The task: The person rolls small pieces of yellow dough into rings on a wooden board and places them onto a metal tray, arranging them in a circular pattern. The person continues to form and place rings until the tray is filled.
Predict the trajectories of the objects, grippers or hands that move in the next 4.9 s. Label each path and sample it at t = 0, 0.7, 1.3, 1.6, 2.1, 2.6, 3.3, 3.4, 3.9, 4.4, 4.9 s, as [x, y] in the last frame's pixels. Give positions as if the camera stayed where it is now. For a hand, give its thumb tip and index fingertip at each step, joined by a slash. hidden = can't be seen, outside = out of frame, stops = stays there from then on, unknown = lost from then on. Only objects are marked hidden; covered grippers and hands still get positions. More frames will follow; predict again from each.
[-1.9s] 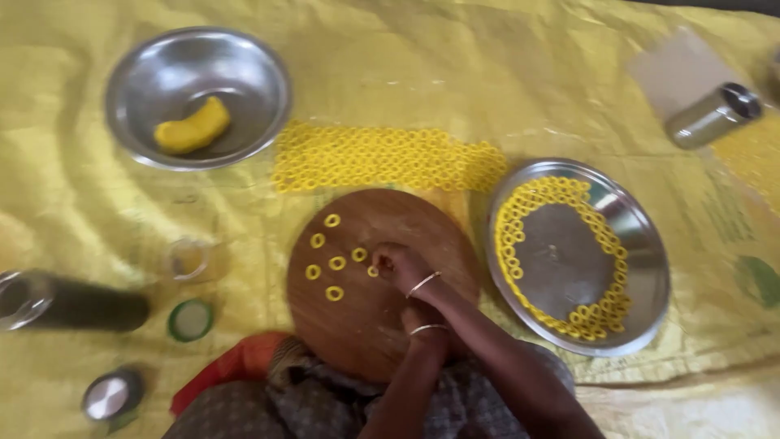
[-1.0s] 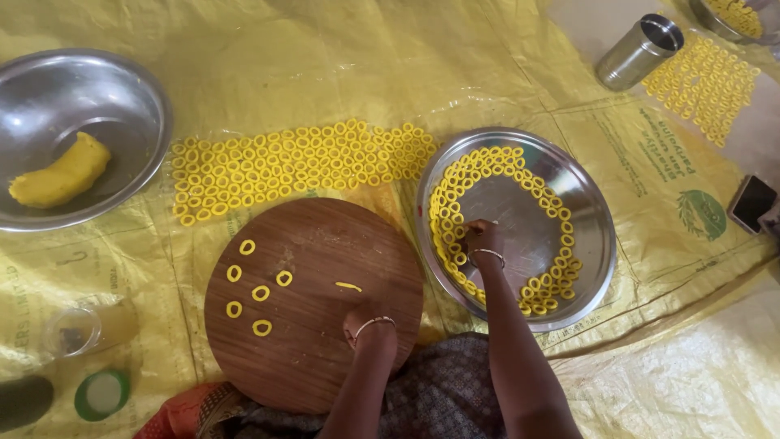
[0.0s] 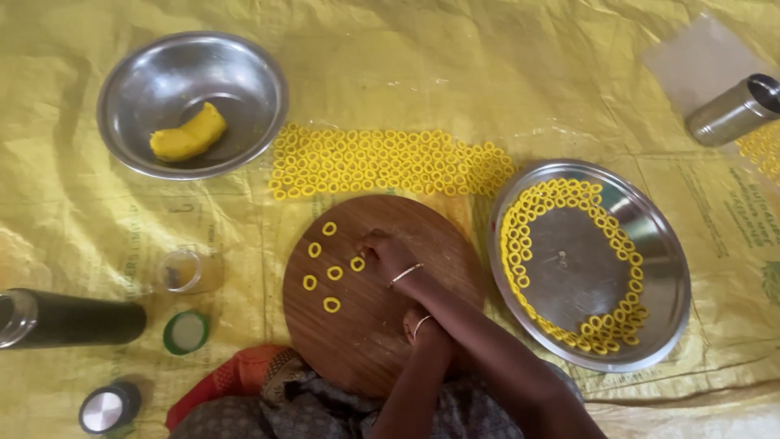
yellow dough ring: [357, 263] [539, 247] [535, 262] [531, 262] hidden hidden hidden hidden hidden hidden hidden
yellow dough ring: [334, 273] [334, 273] [334, 273] [334, 273] [334, 273] [336, 270] [538, 277] [535, 280] [541, 272] hidden hidden
left hand: [444, 324]/[439, 323] [435, 328]/[429, 328] [432, 329]/[427, 328] [433, 330]/[427, 329] [439, 325]/[435, 324] [460, 331]/[456, 329] [438, 330]/[433, 329] [438, 329]/[433, 328] [439, 327]/[434, 326] [444, 326]/[439, 325] [454, 334]/[450, 332]
right hand: [364, 250]/[358, 247] [542, 246]/[547, 243] [539, 260]/[538, 256] [537, 260]/[537, 255] [454, 250]/[449, 240] [335, 265]/[336, 260] [541, 276]/[544, 274] [541, 277]/[543, 273] [550, 271]/[548, 265] [366, 280]/[361, 277] [335, 300]/[339, 294]

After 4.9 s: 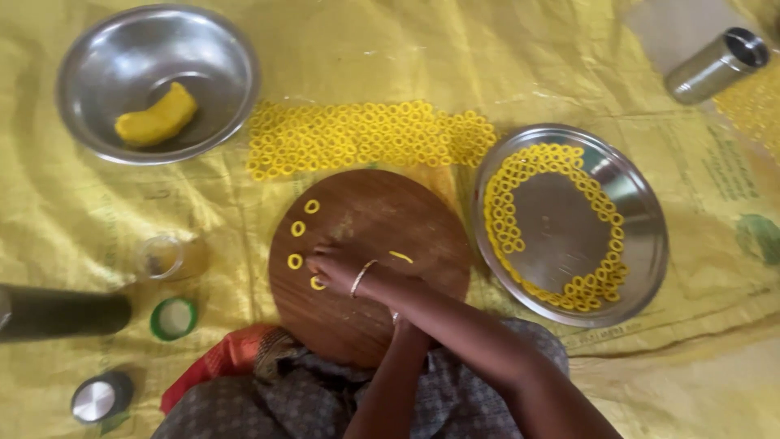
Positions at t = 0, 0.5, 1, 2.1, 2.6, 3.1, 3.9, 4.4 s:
yellow dough ring: [318, 283] [416, 221] [529, 261] [530, 262] hidden hidden hidden hidden
yellow dough ring: [295, 261] [295, 261] [295, 261] [295, 261] [295, 261] [300, 262] [542, 260] [540, 259]
left hand: [441, 310]/[436, 308] [428, 307]/[423, 306] [426, 306]/[421, 305] [433, 305]/[424, 307] [443, 304]/[436, 307] [457, 307]/[450, 309] [434, 301]/[427, 304] [434, 301]/[428, 304]
right hand: [320, 280]/[325, 274] [422, 230]/[422, 221] [530, 262]/[535, 258] [532, 263]/[532, 258] [498, 238]/[503, 233] [301, 262]/[295, 254] [548, 259]/[549, 257] [546, 260]/[546, 256]

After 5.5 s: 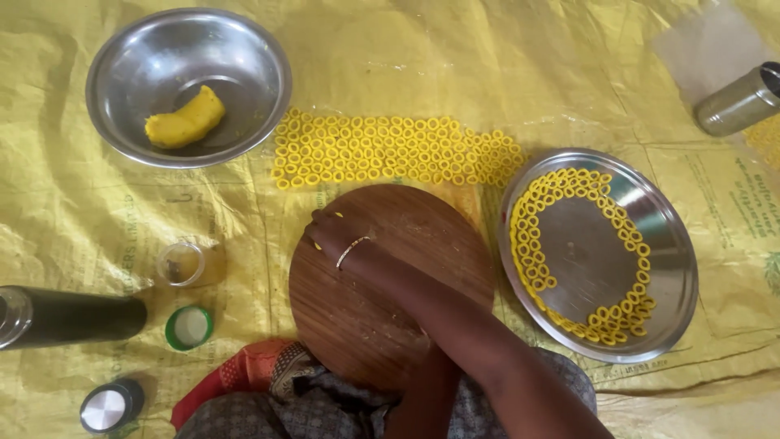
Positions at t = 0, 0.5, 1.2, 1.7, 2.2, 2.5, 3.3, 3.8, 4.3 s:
yellow dough ring: [318, 243] [501, 227] [554, 284] [552, 284] [552, 286] [552, 287] [548, 284] stops
left hand: [479, 320]/[472, 317] [461, 322]/[452, 315] [512, 304]/[499, 295] [530, 292]/[514, 272] [533, 289]/[516, 267] [532, 286]/[517, 264] [528, 273]/[515, 265] [430, 315]/[425, 315] [424, 329]/[415, 327]
right hand: [320, 242]/[316, 239] [514, 229]/[517, 224] [565, 286]/[564, 281] [567, 286]/[567, 281] [561, 288]/[562, 283] stops

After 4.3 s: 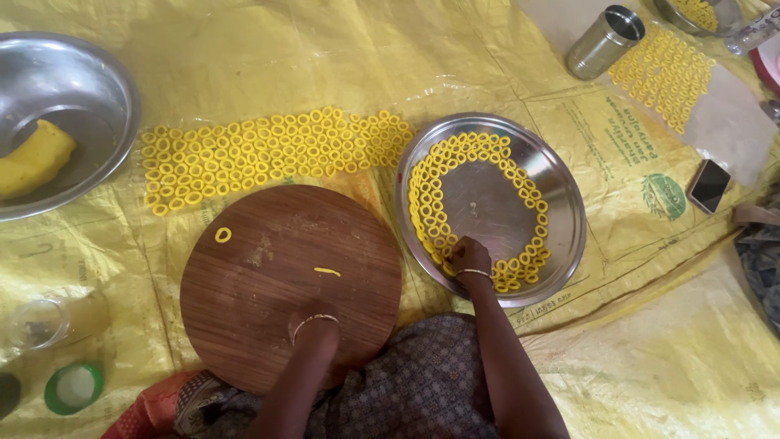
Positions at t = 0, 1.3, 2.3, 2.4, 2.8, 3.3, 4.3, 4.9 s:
yellow dough ring: [223, 234] [223, 234] [450, 242] [450, 243] [449, 246] [447, 245] hidden hidden
left hand: [329, 330]/[321, 330] [358, 331]/[350, 324] [323, 343]/[310, 336] [322, 343]/[310, 336] [316, 344]/[311, 338] [318, 343]/[309, 337] [310, 328]/[309, 316] [259, 353]/[208, 304]
right hand: [455, 254]/[456, 250] [235, 234]/[229, 222] [459, 239]/[461, 238] [459, 242]/[459, 240] [455, 246]/[457, 242] [458, 242]/[455, 240] [318, 271]/[318, 262] [341, 276]/[334, 270]

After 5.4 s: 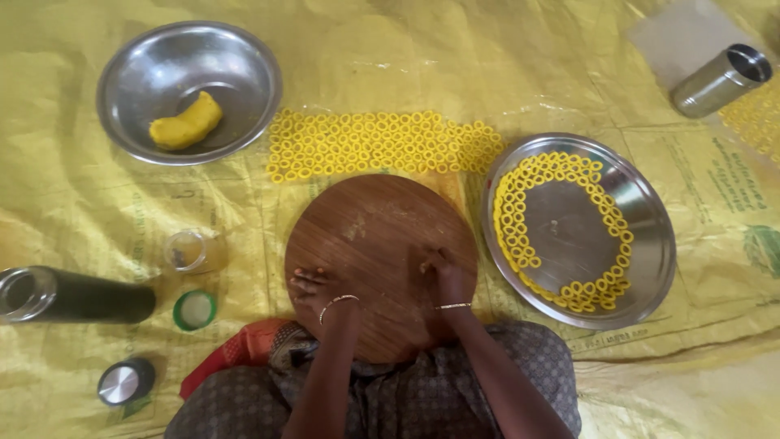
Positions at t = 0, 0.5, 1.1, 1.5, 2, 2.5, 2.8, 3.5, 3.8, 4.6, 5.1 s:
small strip of yellow dough: [425, 267] [420, 256] [421, 254] [416, 252] [415, 254] [411, 252] [413, 248] [409, 250] [407, 250] [415, 249] [410, 253]
right hand: [425, 266]/[423, 264] [421, 254]/[415, 251] [426, 240]/[418, 248] [419, 247]/[418, 242] [420, 239]/[414, 255] [413, 247]/[411, 251] [416, 244]/[413, 246] [413, 247]/[409, 249] [413, 248]/[408, 249] [413, 243]/[411, 249] [409, 245]/[403, 250]

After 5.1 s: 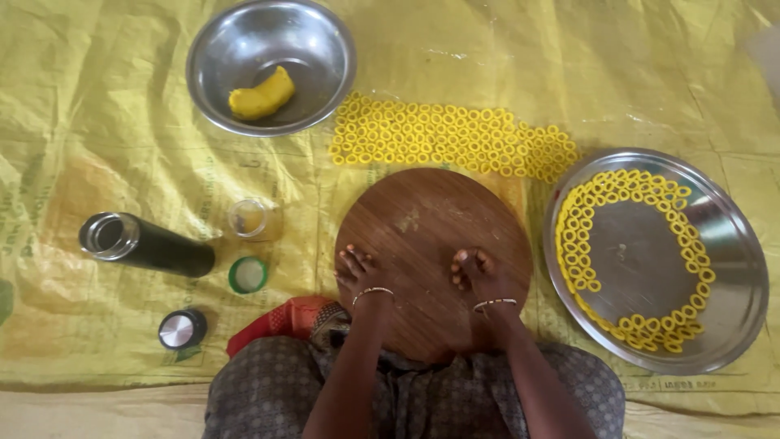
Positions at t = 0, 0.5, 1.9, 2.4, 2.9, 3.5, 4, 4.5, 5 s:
small strip of yellow dough: [459, 262] [442, 259] hidden hidden hidden hidden hidden hidden hidden
round steel tray of dough rings: [654, 261] [654, 261] [654, 261] [654, 261] [656, 251] [641, 250] [645, 248] [536, 201] [435, 225]
left hand: [391, 306]/[366, 254] [396, 295]/[369, 253] [390, 277]/[359, 239] [381, 284]/[363, 234] [399, 286]/[383, 244] [450, 279]/[442, 271] [518, 295]/[527, 282] [401, 244]/[415, 240] [338, 254]/[350, 250]
right hand: [463, 255]/[455, 259] [442, 266]/[434, 252] [551, 253]/[564, 238] [555, 285]/[562, 274] [545, 271]/[551, 266] [688, 339]/[711, 361] [671, 334]/[683, 336] [603, 289]/[610, 284] [525, 280]/[531, 272]

